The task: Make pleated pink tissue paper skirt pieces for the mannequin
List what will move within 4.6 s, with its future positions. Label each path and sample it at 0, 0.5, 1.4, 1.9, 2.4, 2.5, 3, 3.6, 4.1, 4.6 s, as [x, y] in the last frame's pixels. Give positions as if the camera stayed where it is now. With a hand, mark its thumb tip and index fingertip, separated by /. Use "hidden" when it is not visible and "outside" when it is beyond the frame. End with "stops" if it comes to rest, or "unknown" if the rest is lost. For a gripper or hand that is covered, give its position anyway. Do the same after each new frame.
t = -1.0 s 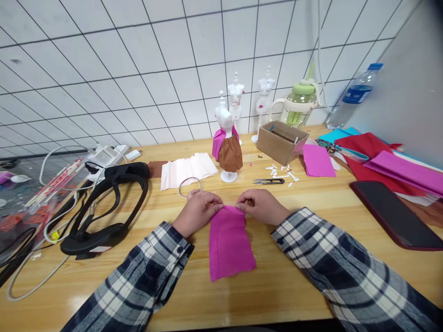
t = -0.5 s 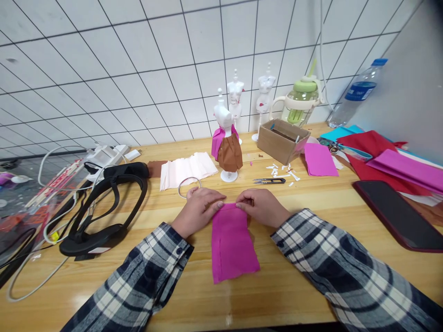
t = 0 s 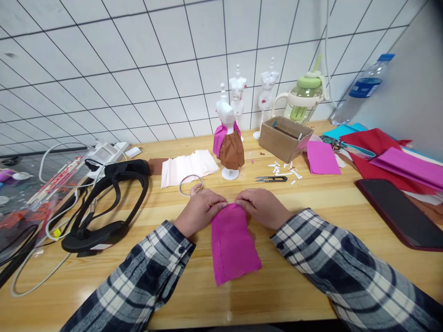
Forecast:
magenta tissue paper strip: [234, 244] [237, 245] [237, 242] [238, 244] [238, 245] [239, 245] [244, 245] [244, 240] [243, 240] [241, 235]
left hand: [226, 204]/[227, 208] [227, 203]/[227, 207] [230, 206]/[228, 204] [229, 205]/[228, 206] [228, 205]/[228, 206] [225, 204]/[225, 208] [228, 207]/[227, 207] [222, 205]/[225, 206] [221, 200]/[222, 196] [197, 196]/[197, 191]
right hand: [236, 201]/[236, 206] [234, 207]/[236, 207] [236, 210]/[230, 195] [233, 209]/[231, 203] [238, 204]/[238, 207] [239, 204]/[239, 206] [237, 204]/[237, 206] [244, 196]/[242, 200] [239, 217]/[238, 217] [244, 204]/[237, 200]

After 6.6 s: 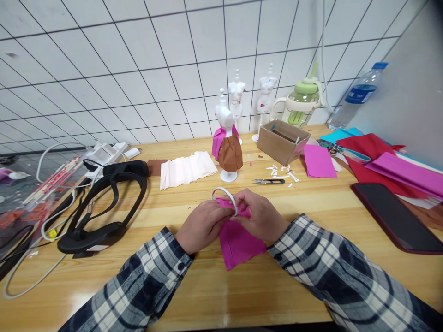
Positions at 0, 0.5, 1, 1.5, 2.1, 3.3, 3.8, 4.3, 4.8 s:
thin white tape roll: [225, 202] [219, 204] [219, 208] [196, 190] [188, 187] stops
small white tape piece: hidden hidden hidden [228, 214] [219, 201] [227, 199] [231, 203] [227, 210] [225, 210]
left hand: [226, 217]/[236, 215] [227, 217]/[233, 208] [220, 213]/[219, 222] [187, 190]/[191, 202] [202, 193]/[199, 187] [225, 207]/[231, 202] [231, 214]/[237, 206] [225, 210]/[225, 215] [223, 210]/[222, 216]
right hand: [232, 215]/[236, 209] [231, 207]/[231, 197] [231, 210]/[231, 213] [234, 211]/[233, 216] [231, 219]/[222, 203] [235, 203]/[233, 202] [235, 204]/[233, 206] [230, 210]/[229, 212] [228, 212]/[227, 213]

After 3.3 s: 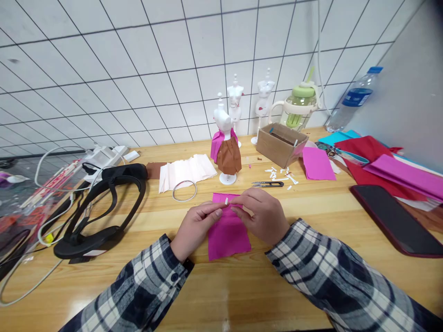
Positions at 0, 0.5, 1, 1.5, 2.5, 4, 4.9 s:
small white tape piece: [226, 202] [230, 206] [226, 213] [224, 213] [224, 217] [228, 221] [228, 219]
left hand: [224, 211]/[230, 205] [230, 217]/[236, 209] [224, 213]/[224, 218] [222, 214]/[222, 220] [221, 218]/[220, 226] [224, 224]/[223, 229] [226, 222]/[222, 229]
right hand: [234, 207]/[232, 205] [234, 207]/[232, 209] [230, 213]/[228, 215] [227, 215]/[226, 216] [228, 218]/[226, 218] [230, 222]/[231, 225] [231, 221]/[230, 226]

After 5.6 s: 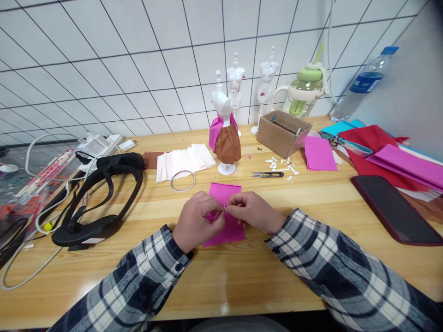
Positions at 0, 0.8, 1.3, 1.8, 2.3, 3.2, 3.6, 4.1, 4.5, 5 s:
small white tape piece: [226, 208] [225, 205] [225, 196] [224, 200] [221, 204] [222, 203] [225, 205] [243, 182] hidden hidden
left hand: [220, 213]/[221, 216] [224, 208]/[223, 212] [222, 205]/[227, 202] [223, 205]/[225, 206] [217, 204]/[221, 206] [219, 206]/[220, 211] [220, 207]/[223, 210] [222, 206]/[223, 209] [230, 217]/[232, 219] [226, 214]/[230, 217]
right hand: [228, 210]/[231, 213] [228, 206]/[227, 210] [228, 202]/[225, 199] [228, 203]/[225, 204] [225, 207]/[222, 205] [227, 207]/[224, 206] [229, 205]/[229, 206] [244, 177]/[251, 178] [299, 127]/[293, 123] [300, 135]/[298, 125]

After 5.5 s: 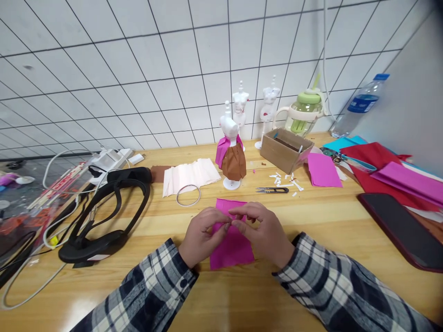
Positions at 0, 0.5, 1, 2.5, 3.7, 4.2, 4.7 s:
magenta tissue paper strip: [232, 238] [232, 238] [232, 238] [237, 251] stops
left hand: [228, 224]/[231, 226] [232, 226]/[233, 228] [234, 205]/[241, 196] [241, 208]/[240, 207] [241, 208]/[242, 208] [231, 206]/[234, 205] [233, 210]/[236, 212]
right hand: [231, 223]/[228, 215] [235, 225]/[237, 228] [249, 206]/[248, 176] [243, 207]/[241, 208] [243, 208]/[243, 208] [246, 206]/[243, 201] [249, 208]/[243, 211]

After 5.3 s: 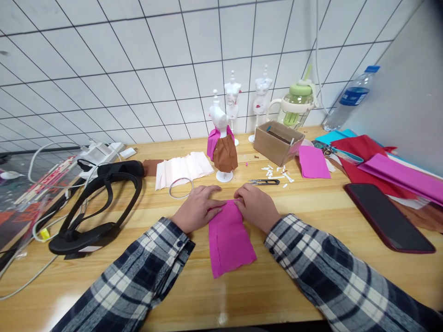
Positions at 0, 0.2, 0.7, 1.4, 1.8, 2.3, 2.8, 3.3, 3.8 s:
magenta tissue paper strip: [229, 239] [233, 243] [230, 247] [234, 261] [237, 255] [228, 192] [221, 192] stops
left hand: [222, 209]/[228, 204] [216, 206]/[219, 188] [215, 203]/[216, 199] [219, 223]/[217, 218] [220, 216]/[218, 203] [220, 223]/[221, 208] [218, 215]/[217, 215] [220, 218]/[217, 217] [218, 213]/[215, 216]
right hand: [236, 200]/[236, 200] [239, 200]/[239, 201] [236, 203]/[235, 203] [236, 214]/[235, 213] [242, 205]/[240, 208] [234, 208]/[234, 212] [240, 216]/[235, 209] [238, 212]/[236, 213] [238, 208]/[239, 211]

